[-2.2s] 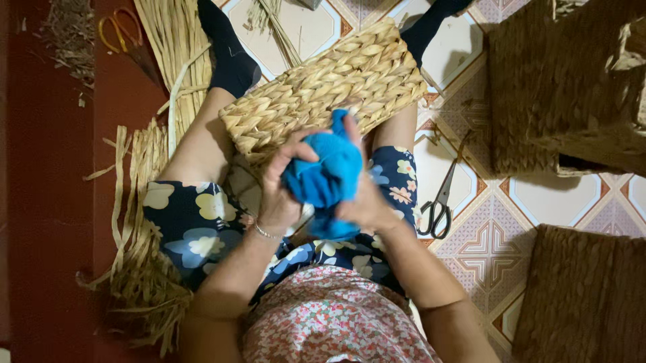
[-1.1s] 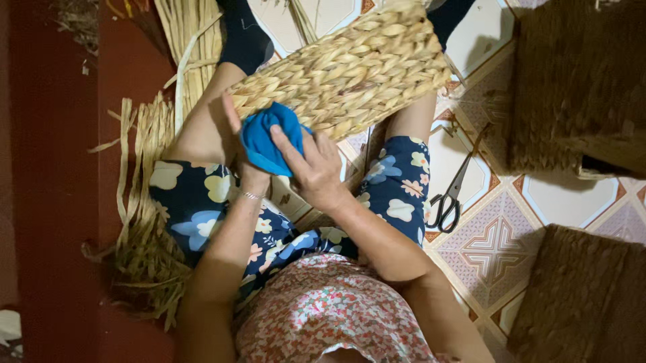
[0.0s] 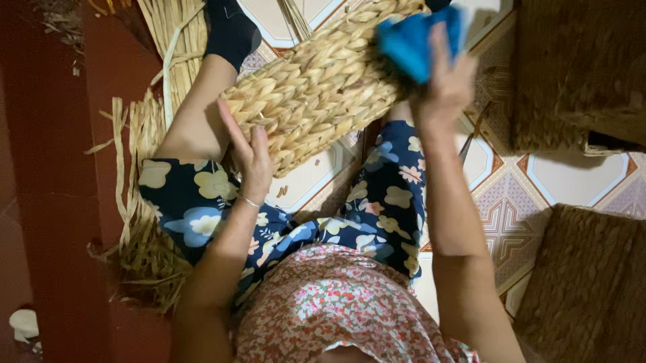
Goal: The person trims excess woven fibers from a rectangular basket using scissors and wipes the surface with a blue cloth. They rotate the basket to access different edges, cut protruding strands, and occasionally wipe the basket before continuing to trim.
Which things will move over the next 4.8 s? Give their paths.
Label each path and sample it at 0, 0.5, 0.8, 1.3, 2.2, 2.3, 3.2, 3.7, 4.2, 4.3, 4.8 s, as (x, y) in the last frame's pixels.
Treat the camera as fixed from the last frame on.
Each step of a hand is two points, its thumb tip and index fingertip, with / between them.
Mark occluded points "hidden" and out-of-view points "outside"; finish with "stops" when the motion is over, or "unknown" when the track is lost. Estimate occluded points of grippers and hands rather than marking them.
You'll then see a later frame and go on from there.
rectangular woven basket: (325, 86) (327, 94) (335, 99) (329, 104) (352, 108) (354, 111) (372, 96) (367, 108) (367, 102) (360, 112) (353, 80)
blue cloth: (419, 42) (446, 50) (426, 60) (421, 46) (457, 62) (463, 68) (368, 164) (470, 33) (352, 134) (412, 52) (318, 184)
left hand: (256, 132)/(219, 106) (251, 118)/(236, 97) (288, 94)/(279, 101) (289, 112)/(283, 118) (295, 99)/(281, 108) (313, 75)/(299, 82) (308, 137)/(304, 137) (298, 121)/(297, 137) (294, 118)/(300, 130) (302, 119)/(306, 131) (273, 81)/(275, 107)
right hand: (407, 67)/(428, 31) (427, 73)/(474, 38) (403, 79)/(443, 37) (412, 68)/(443, 30) (454, 75)/(482, 51) (455, 80)/(473, 63) (374, 190)/(399, 142) (466, 73)/(503, 20) (396, 147)/(388, 109) (425, 96)/(436, 46) (352, 195)/(351, 156)

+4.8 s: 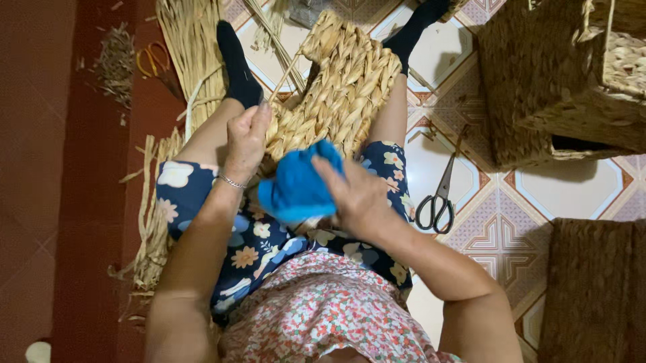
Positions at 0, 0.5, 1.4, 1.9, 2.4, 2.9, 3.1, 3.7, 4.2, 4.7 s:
rectangular woven basket: (333, 101) (315, 97) (339, 114) (324, 115) (318, 114) (307, 111) (307, 109) (311, 117) stops
blue cloth: (301, 184) (312, 87) (421, 169) (384, 128) (395, 79) (372, 106) (338, 154) (389, 94) stops
left hand: (265, 106)/(270, 127) (253, 95)/(256, 120) (300, 134)/(293, 134) (272, 172)/(265, 146) (261, 141)/(259, 109) (255, 125)/(268, 105) (263, 130)/(268, 105) (313, 120)/(314, 111) (334, 137)/(339, 137) (340, 137)/(342, 139)
right hand: (335, 195)/(324, 156) (342, 119)/(336, 66) (415, 171)/(419, 168) (396, 140)/(402, 103) (388, 88)/(397, 76) (376, 129)/(380, 95) (356, 169)/(349, 137) (399, 111)/(402, 79) (393, 118)/(403, 79) (398, 105)/(395, 78)

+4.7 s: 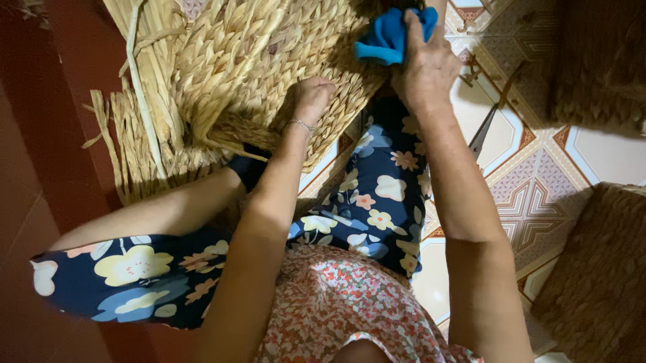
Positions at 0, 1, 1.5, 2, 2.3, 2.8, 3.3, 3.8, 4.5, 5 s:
rectangular woven basket: (288, 66) (291, 67) (288, 64) (298, 68) (291, 69) (296, 60) (298, 70) (297, 73) (301, 72) (292, 65)
blue cloth: (394, 36) (362, 32) (362, 32) (362, 32) (362, 32) (351, 16) (346, 33) stops
black-handled scissors: (474, 148) (474, 148) (468, 170) (425, 137) (394, 137) (384, 64) (396, 160) (380, 144) (375, 158) (385, 140)
left hand: (331, 87)/(334, 88) (347, 63)/(336, 63) (363, 39)/(349, 66) (349, 79)/(343, 72) (338, 80)/(338, 72) (351, 89)/(348, 83) (351, 92)/(349, 90) (351, 93)/(346, 93) (339, 91)/(339, 94) (309, 85)/(312, 87)
right hand: (410, 49)/(411, 9) (461, 154)/(470, 152) (464, 177)/(481, 175) (449, 141)/(424, 150) (415, 124)/(415, 168) (402, 44)/(393, 71) (437, 142)/(390, 164) (417, 120)/(375, 147) (392, 150)/(378, 168) (396, 169)/(398, 123)

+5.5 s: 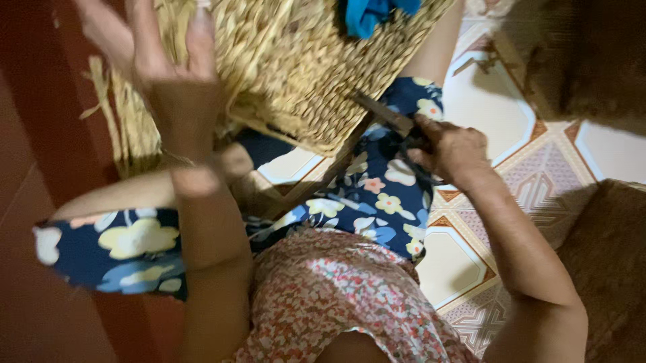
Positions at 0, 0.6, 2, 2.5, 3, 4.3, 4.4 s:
rectangular woven basket: (313, 55) (316, 56) (322, 49) (327, 51) hidden (329, 31) (326, 30)
black-handled scissors: (406, 128) (427, 183) (331, 140) (340, 121) (438, 83) (377, 115) (373, 116)
left hand: (215, 26)/outside (229, 56)/(239, 31) (255, 81)/(263, 49) (265, 59)/(255, 29) unknown
right hand: (410, 155)/(418, 116) (410, 186)/(413, 152) (337, 156)/(329, 142) (338, 144)/(333, 118) (420, 92)/(419, 89) (380, 151)/(391, 110) (377, 150)/(387, 110)

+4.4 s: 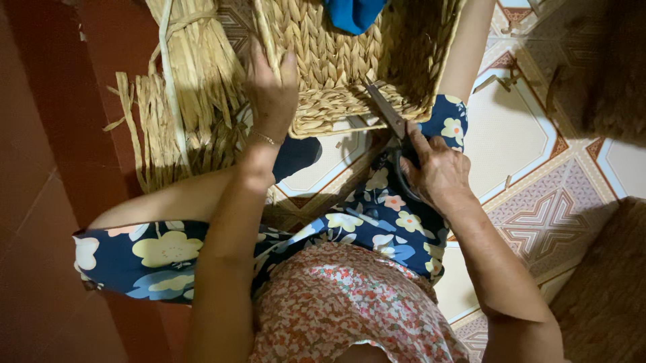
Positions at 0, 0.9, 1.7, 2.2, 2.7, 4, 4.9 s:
rectangular woven basket: (355, 48) (350, 47) (357, 51) (349, 25) outside (311, 34) (306, 38)
black-handled scissors: (400, 129) (413, 122) (387, 123) (507, 139) (522, 170) stops
left hand: (287, 46)/(270, 35) (322, 90)/(329, 85) (325, 87)/(330, 77) (340, 80)/(339, 79) (347, 83)/(341, 89) (228, 89)/(228, 64) (225, 86)/(225, 63)
right hand: (402, 161)/(412, 122) (406, 161)/(413, 119) (401, 153)/(418, 142) (489, 146)/(516, 133) (452, 92)/(468, 75) (385, 114)/(381, 104) (378, 120)/(376, 106)

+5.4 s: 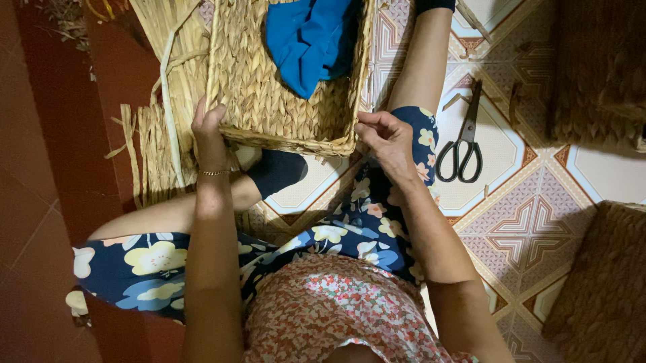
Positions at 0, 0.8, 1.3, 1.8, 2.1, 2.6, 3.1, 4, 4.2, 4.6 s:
rectangular woven basket: (290, 63) (291, 64) (296, 58) (309, 44) (305, 22) (317, 45) (340, 49) (342, 39) (340, 45) (335, 43)
blue cloth: (310, 43) (310, 43) (310, 43) (310, 43) (347, 20) (417, 58) (326, 111) (328, 130) (351, 32) outside
left hand: (220, 107)/(213, 90) (220, 107)/(213, 89) (221, 109)/(215, 77) (243, 98)/(242, 50) (270, 121)/(262, 71) (303, 132)/(297, 97) (327, 151)/(277, 111) (338, 168)/(277, 106) (342, 164)/(277, 106) (343, 165)/(284, 105)
right hand: (361, 127)/(359, 118) (358, 129)/(356, 121) (360, 131)/(357, 126) (342, 97)/(351, 70) (317, 65)/(312, 4) (418, 63)/(430, 34) (339, 123)/(316, 106) (341, 143)/(318, 127) (370, 25)/(351, 12) outside

